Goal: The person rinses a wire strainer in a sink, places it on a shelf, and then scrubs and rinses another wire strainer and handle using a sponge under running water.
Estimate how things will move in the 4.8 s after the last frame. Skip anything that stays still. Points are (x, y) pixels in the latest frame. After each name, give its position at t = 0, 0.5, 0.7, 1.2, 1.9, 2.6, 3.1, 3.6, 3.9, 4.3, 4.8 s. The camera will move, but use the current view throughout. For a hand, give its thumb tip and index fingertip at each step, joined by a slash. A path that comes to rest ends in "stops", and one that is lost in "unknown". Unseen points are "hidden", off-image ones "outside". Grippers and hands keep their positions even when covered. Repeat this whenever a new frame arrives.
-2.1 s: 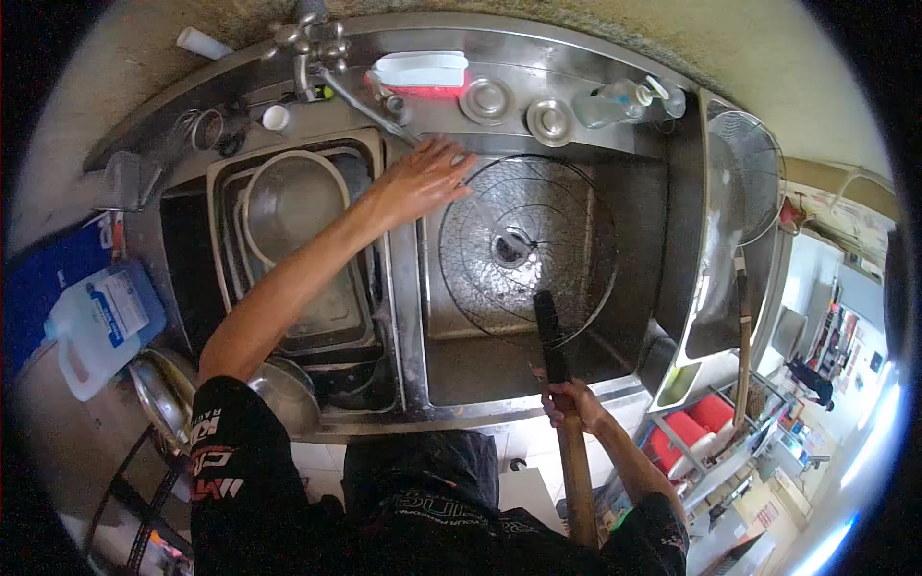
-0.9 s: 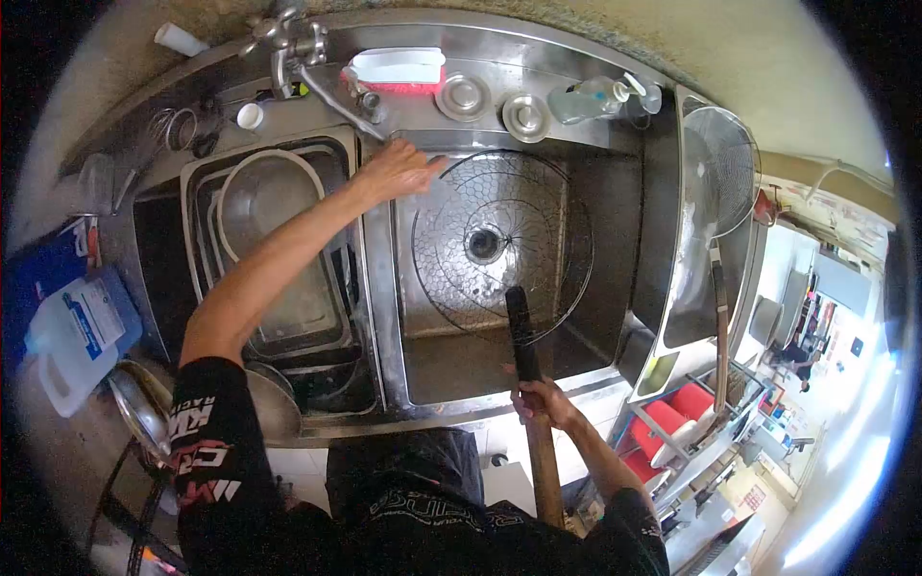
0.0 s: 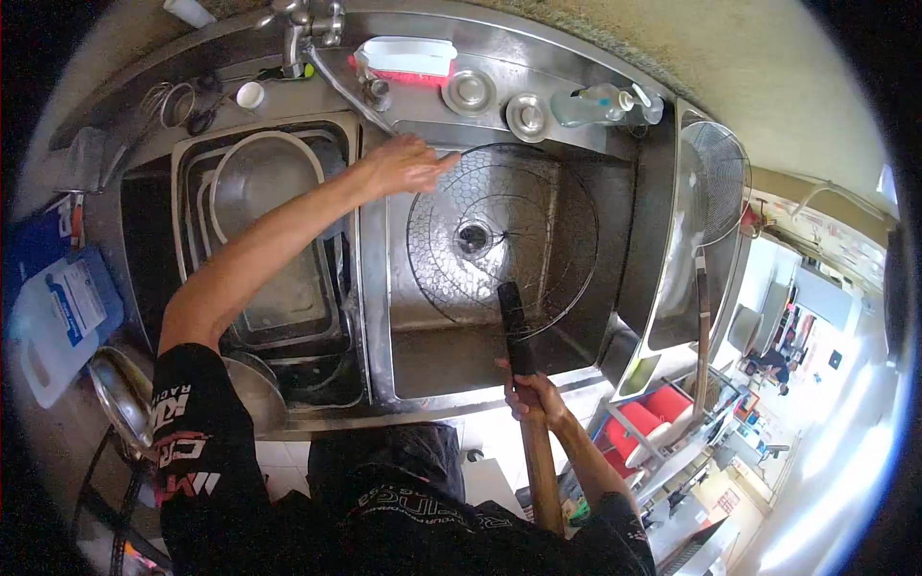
large wire skimmer with wooden handle: (510, 301) (503, 321) (497, 325) (522, 303) (543, 300) (537, 317) (538, 300) (525, 270) (494, 260) (527, 317) (520, 303)
faucet hose with green nozzle: (357, 104) (379, 105) (379, 103) (363, 104) (362, 107) (359, 109) (366, 101) (374, 102) (361, 95) (362, 94) (347, 111)
left hand: (429, 186)/(455, 153) (455, 158)/(465, 132) (476, 157)/(489, 124) (444, 165)/(463, 139) (436, 173)/(458, 150) (423, 183)/(435, 157) (454, 175)/(459, 143) (458, 185)/(466, 152) (450, 176)/(463, 141) (444, 170)/(453, 137) (433, 205)/(439, 163)
right hand: (522, 377)/(501, 364) (520, 399)/(503, 402) (522, 400)/(500, 393) (530, 392)/(516, 380) (544, 387)/(537, 402) (521, 358)/(539, 343) (521, 348)/(548, 331) (518, 313)/(540, 300) (492, 298)/(496, 289) (520, 365)/(538, 351) (513, 344)/(536, 324)

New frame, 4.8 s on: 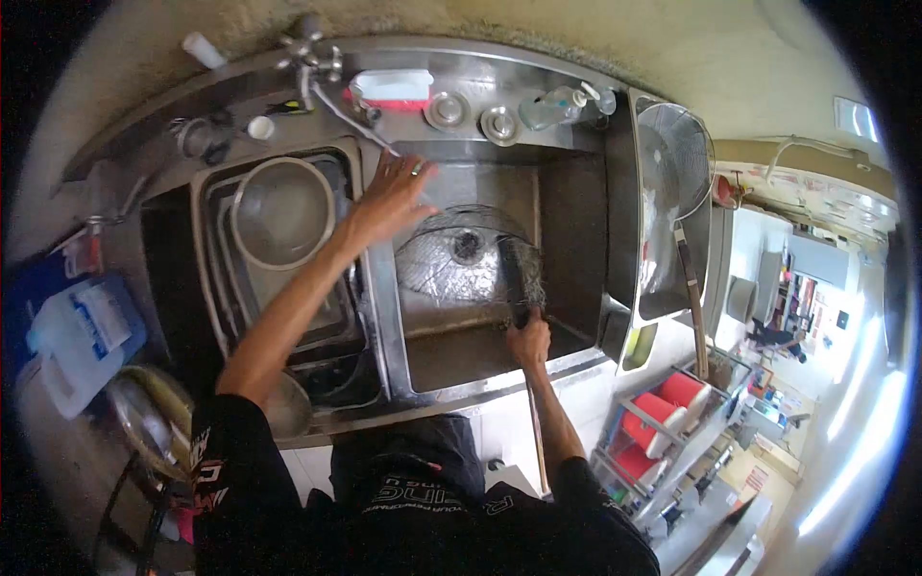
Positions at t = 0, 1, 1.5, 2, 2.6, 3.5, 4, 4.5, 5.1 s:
large wire skimmer with wooden handle: (516, 291) (576, 399) outside hidden hidden hidden hidden hidden hidden
faucet hose with green nozzle: (360, 128) (355, 252) stops
left hand: (428, 205)/(429, 169) outside outside outside outside outside unknown
right hand: (514, 329)/(532, 309) (555, 383)/(573, 374) outside unknown

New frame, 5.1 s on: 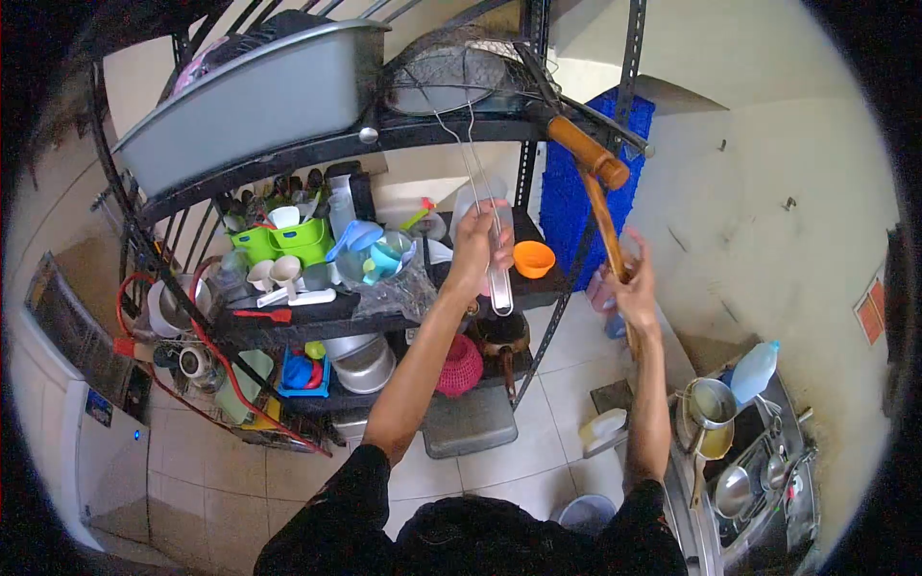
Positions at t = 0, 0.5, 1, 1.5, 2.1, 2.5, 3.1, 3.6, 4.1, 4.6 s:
large wire skimmer with wooden handle: (555, 108) (565, 71) (581, 81) (581, 111) (568, 128) (573, 138) (575, 189) (575, 189) (575, 189) hidden
small strainer with metal handle: (473, 166) (501, 82) (538, 61) (524, 65) (532, 93) (530, 92) (539, 91) hidden hidden hidden
left hand: (491, 203)/(504, 200) (502, 55)/(512, 72) (563, 72)/(528, 55) (540, 81)/(531, 61) (518, 92)/(522, 80) (506, 102)/(507, 80) (451, 394)/(458, 393) (628, 568)/(623, 572) outside (757, 538)/(755, 538)
right hand: (603, 272)/(624, 231) (662, 166)/(663, 129) (662, 179)/(661, 139) (709, 177)/(700, 157) (605, 322)/(620, 278) (608, 333)/(627, 296) outside outside outside unknown

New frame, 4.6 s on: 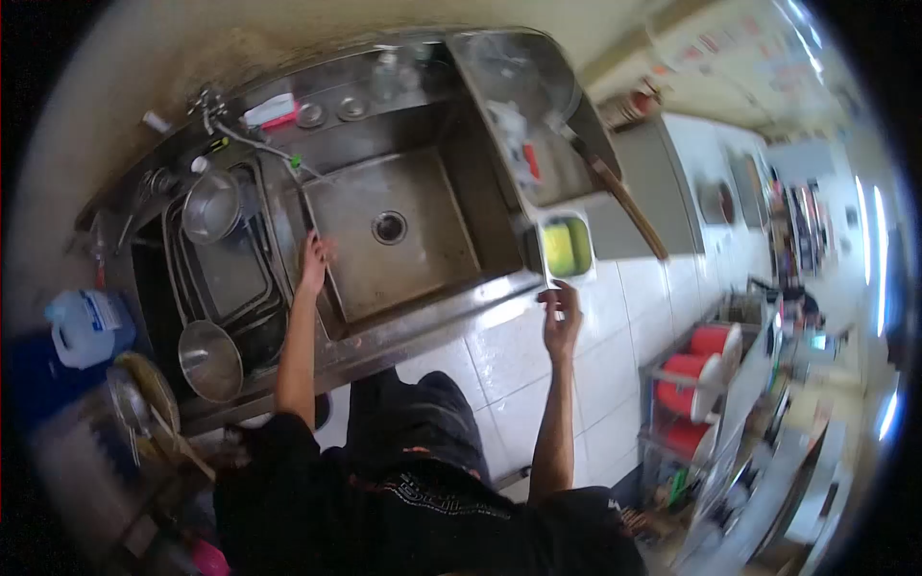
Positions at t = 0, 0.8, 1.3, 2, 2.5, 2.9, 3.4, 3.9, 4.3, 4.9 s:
fine mesh strainer with wooden handle: (573, 141) (573, 141) (573, 141) (575, 150) (536, 188) (440, 232) (408, 242) (425, 244) (372, 234) (359, 214)
yellow sponge: (560, 248) (560, 248) (560, 248) (560, 248) (560, 248) (560, 248) (560, 248) (560, 248) (560, 248) (568, 227)
left hand: (316, 238)/(321, 230) (216, 115)/(221, 113) (528, 113)/(526, 98) (529, 140)/(515, 140) (371, 89)/(347, 80) (373, 192)/(365, 173) (372, 203)/(361, 185) (318, 222)/(327, 220) (363, 313)/(382, 319) (287, 296)/(295, 286)
right hand: (555, 296)/(557, 286) (542, 148)/(549, 134) (517, 148)/(533, 139) (595, 181)/(598, 173) (575, 238)/(582, 218) (464, 267)/(487, 266) (429, 280)/(441, 265) (438, 264)/(435, 272) (392, 274)/(397, 270) (560, 226)/(567, 227)

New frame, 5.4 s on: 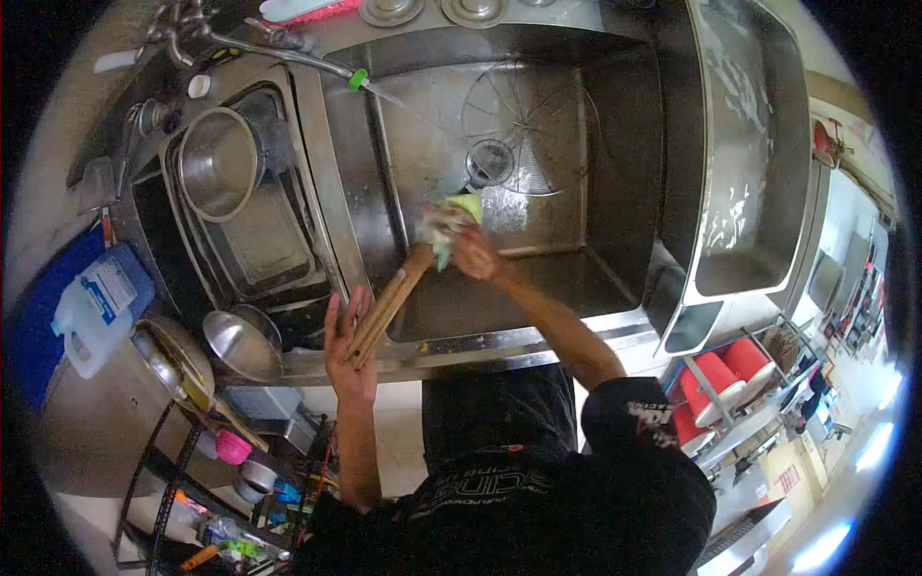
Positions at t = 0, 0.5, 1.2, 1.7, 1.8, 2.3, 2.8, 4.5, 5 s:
fine mesh strainer with wooden handle: (468, 190) (483, 207) (507, 200) (504, 208) (504, 206) (504, 211) (488, 221) (512, 198) (519, 206)
yellow sponge: (458, 216) (488, 206) (430, 271) (430, 282) (470, 247) (489, 211) (493, 202) (465, 251) (482, 253)
left hand: (343, 328)/(335, 294) (358, 329)/(349, 298) (360, 339)/(354, 308) (362, 343)/(366, 314) (361, 335)/(361, 306) (373, 344)/(368, 306) (348, 343)/(348, 311) (383, 345)/(382, 323) (372, 346)/(392, 327)
right hand: (459, 226)/(452, 206) (492, 219)/(487, 193) (431, 299)/(425, 286) (426, 303)/(414, 291) (442, 256)/(439, 243) (485, 195)/(480, 187) (498, 203)/(496, 194) (467, 253)/(457, 246) (434, 318)/(422, 317)

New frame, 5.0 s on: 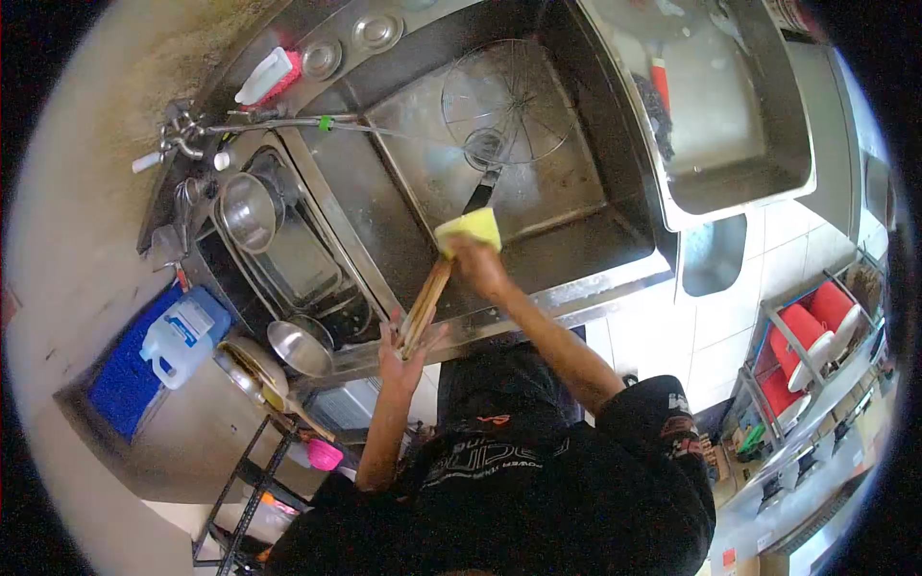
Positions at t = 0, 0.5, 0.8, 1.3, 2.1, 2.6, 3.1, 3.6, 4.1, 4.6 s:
fine mesh strainer with wooden handle: (488, 179) (475, 186) (492, 218) (458, 156) (441, 146) (424, 154) (439, 151) (443, 143) (451, 139) (459, 149)
yellow sponge: (470, 230) (436, 262) (525, 206) (519, 189) (432, 227) (416, 239) (404, 266) (485, 106) (478, 105) (530, 95)
left hand: (379, 324)/(398, 308) (412, 325)/(382, 289) (392, 374)/(398, 307) (362, 378)/(391, 347) (387, 313)/(403, 309) (325, 316)/(337, 285) (345, 302)/(373, 284) (402, 281)/(420, 267) (395, 275)/(422, 269) (408, 279)/(424, 270)
right hand: (436, 296)/(424, 296) (440, 256)/(433, 251) (554, 199)/(547, 196) (518, 178)/(546, 174) (444, 220)/(442, 205) (418, 269)/(413, 260) (419, 272)/(410, 260) (496, 109)/(481, 94) (506, 120)/(482, 101) (532, 105)/(524, 83)

